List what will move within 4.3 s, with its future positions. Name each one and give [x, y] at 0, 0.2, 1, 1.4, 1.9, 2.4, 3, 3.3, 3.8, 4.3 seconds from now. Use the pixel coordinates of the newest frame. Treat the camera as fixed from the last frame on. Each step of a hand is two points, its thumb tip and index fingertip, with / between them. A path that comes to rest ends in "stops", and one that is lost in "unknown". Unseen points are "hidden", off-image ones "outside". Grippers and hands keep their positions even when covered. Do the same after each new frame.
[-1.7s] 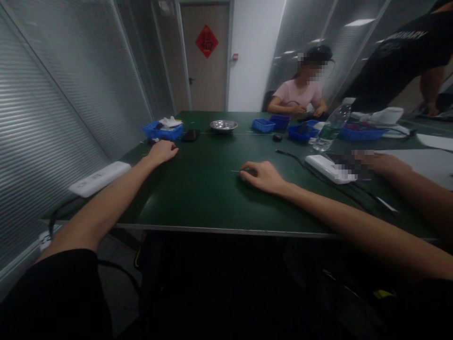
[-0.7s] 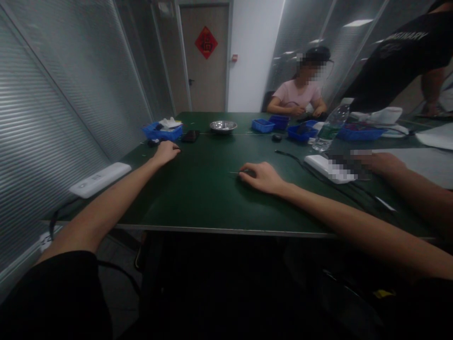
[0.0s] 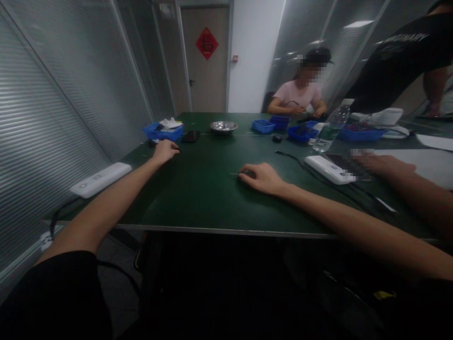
small black plastic component: [178, 151] [178, 151] [177, 151] [178, 148] [177, 148] [178, 148] [220, 168] [224, 173] stops
left hand: [179, 152]/[179, 149] [178, 152]/[179, 148] [178, 151]/[181, 148] [177, 150]/[181, 148] [178, 149]/[180, 144] [178, 149]/[181, 147] [217, 169]/[223, 162] [222, 175]/[230, 166] stops

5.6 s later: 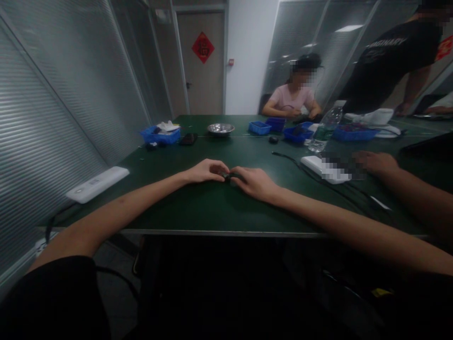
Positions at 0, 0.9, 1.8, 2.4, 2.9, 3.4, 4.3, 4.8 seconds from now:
small black plastic component: [227, 179] [227, 179] [225, 178] [229, 178] [215, 173] [177, 154] [172, 155] [172, 155]
left hand: [224, 182]/[229, 174] [223, 181]/[232, 172] [221, 169]/[227, 169] [226, 178]/[227, 175] [219, 177]/[209, 178] [182, 156]/[173, 161] [159, 152]/[160, 145] unknown

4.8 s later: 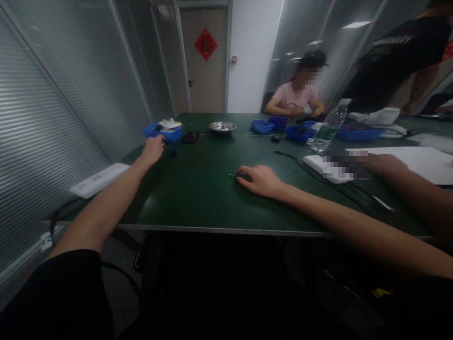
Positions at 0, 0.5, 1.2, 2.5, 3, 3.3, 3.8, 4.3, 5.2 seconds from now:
small black plastic component: [173, 153] [173, 153] [174, 152] [174, 153] [174, 153] [176, 151] [180, 150] [180, 151] [224, 175]

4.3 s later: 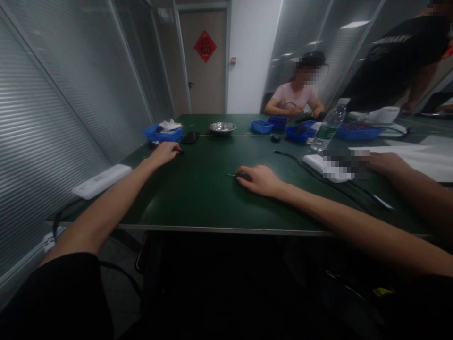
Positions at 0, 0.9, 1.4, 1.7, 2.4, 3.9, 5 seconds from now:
small black plastic component: [180, 152] [224, 174] stops
left hand: [179, 153]/[182, 152] [220, 176]/[223, 173] stops

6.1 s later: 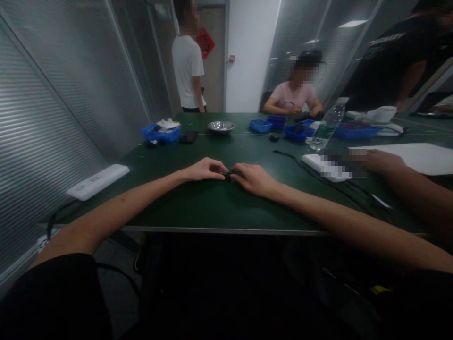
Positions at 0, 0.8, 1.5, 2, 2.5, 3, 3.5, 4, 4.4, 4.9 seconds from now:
metal tweezers: [234, 172] [236, 168] [238, 166] [239, 167] [253, 163] stops
small black plastic component: [227, 178] [227, 178] [227, 177] [228, 178] [228, 176] [229, 175] [228, 174] [185, 153] [172, 150] [173, 150]
left hand: [224, 180]/[228, 175] [223, 180]/[232, 167] [224, 180]/[232, 168] [224, 180]/[232, 169] [227, 176]/[227, 176] [227, 177]/[231, 175] [225, 175]/[231, 169] [183, 156]/[188, 153] [172, 152]/[175, 149] [173, 151]/[176, 150]
right hand: [233, 178]/[231, 173] [235, 173]/[234, 169] [238, 171]/[236, 167] [239, 171]/[237, 167] [253, 165]/[253, 162] [250, 167]/[250, 164] stops

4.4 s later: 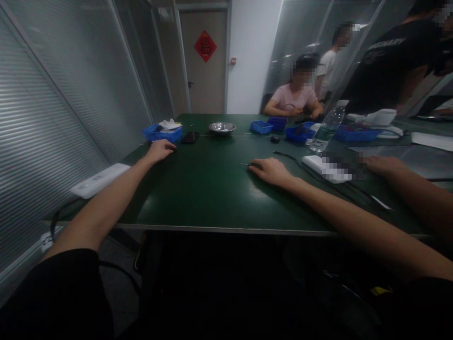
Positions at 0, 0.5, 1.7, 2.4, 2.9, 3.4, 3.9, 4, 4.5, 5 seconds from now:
metal tweezers: [251, 164] [251, 165] [241, 172] [240, 173] stops
small black plastic component: [173, 150] [175, 150] [223, 171] [229, 175] [229, 175] [232, 178] [227, 175] stops
left hand: [174, 152]/[177, 149] [175, 151]/[178, 150] [220, 172]/[223, 169] [226, 177]/[228, 174] [226, 177]/[230, 174] [229, 181]/[232, 178] [224, 177]/[229, 173] stops
right hand: [251, 168]/[251, 165] [250, 169]/[250, 165] [243, 177]/[238, 171] [242, 179]/[236, 173] [241, 180]/[234, 172] [236, 180]/[232, 173] [242, 179]/[237, 173] stops

